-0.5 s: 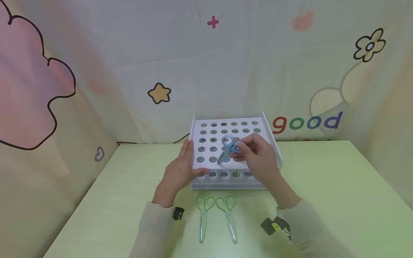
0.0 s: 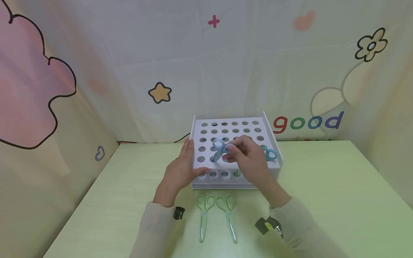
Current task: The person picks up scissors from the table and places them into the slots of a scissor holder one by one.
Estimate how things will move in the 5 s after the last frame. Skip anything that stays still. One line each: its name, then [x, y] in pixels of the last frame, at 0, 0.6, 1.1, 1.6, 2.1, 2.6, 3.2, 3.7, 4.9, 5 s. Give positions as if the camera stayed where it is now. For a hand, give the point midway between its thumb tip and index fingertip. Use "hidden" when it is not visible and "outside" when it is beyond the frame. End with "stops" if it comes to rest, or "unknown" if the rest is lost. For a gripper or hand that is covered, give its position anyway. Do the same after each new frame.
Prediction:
light blue scissors: [219, 150] [215, 152] [213, 153] stops
right hand: [229, 147] [221, 146] [219, 147] [216, 150] [216, 150] [215, 151] [225, 152] [234, 175] [238, 200] [238, 201]

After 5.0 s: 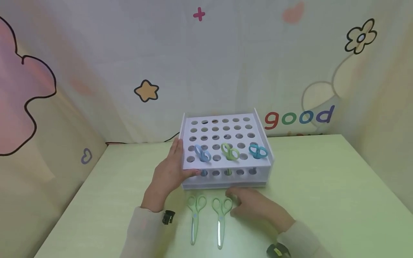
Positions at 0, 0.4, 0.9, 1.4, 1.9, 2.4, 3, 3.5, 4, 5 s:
light green scissors: [221, 219] [224, 221] [229, 213] [234, 203] [241, 201] [244, 197] [248, 188] [257, 172] [266, 155] [272, 131]
right hand: [229, 200] [231, 204] [236, 199] [237, 187] [240, 181] [241, 175] [250, 168] [264, 154] [274, 140] [287, 123]

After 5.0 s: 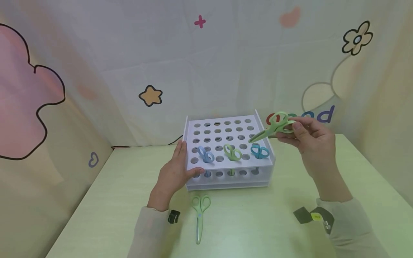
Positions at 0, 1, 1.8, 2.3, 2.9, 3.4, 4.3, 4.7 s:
light green scissors: [272, 130] [269, 133] [267, 134] [266, 135] [259, 137] [256, 141] stops
right hand: [286, 122] [280, 125] [277, 127] [274, 128] [262, 131] [259, 136] [258, 139] [257, 139]

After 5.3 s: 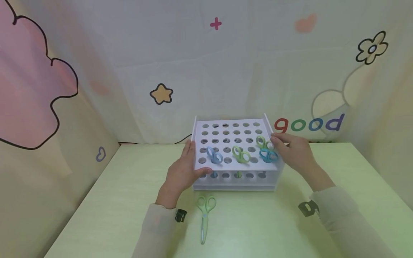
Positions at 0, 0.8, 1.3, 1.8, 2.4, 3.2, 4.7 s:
light green scissors: [205, 216] [205, 216] [205, 216] [205, 216] [205, 216] [205, 216] [223, 221]
right hand: [270, 136] [266, 144] [243, 167] [230, 183] [222, 193] [217, 199] [233, 207]

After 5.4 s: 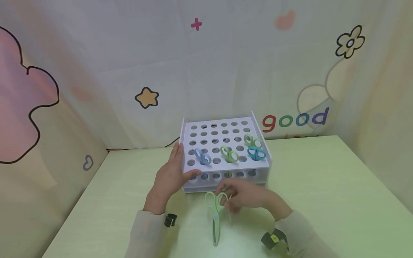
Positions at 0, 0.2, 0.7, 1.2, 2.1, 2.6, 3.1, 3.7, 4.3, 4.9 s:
light green scissors: [216, 212] [217, 211] [226, 203] [235, 186] [258, 144] [255, 134] [247, 130] [239, 130] [232, 138] [229, 141]
right hand: [222, 196] [221, 193] [227, 183] [239, 168] [269, 132] [265, 122] [257, 120] [247, 122] [238, 129] [236, 134]

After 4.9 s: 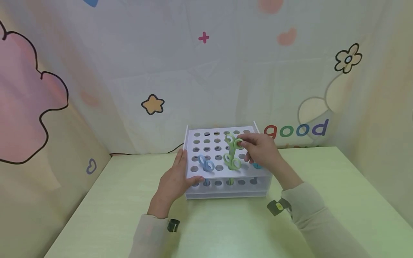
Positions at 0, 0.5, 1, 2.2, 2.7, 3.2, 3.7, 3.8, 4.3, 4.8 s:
left hand: [197, 162] [197, 162] [197, 162] [197, 162] [197, 162] [195, 160] [164, 168] [160, 173] [162, 194] [167, 198]
right hand: [239, 141] [238, 145] [236, 148] [240, 143] [262, 146] [256, 159] stops

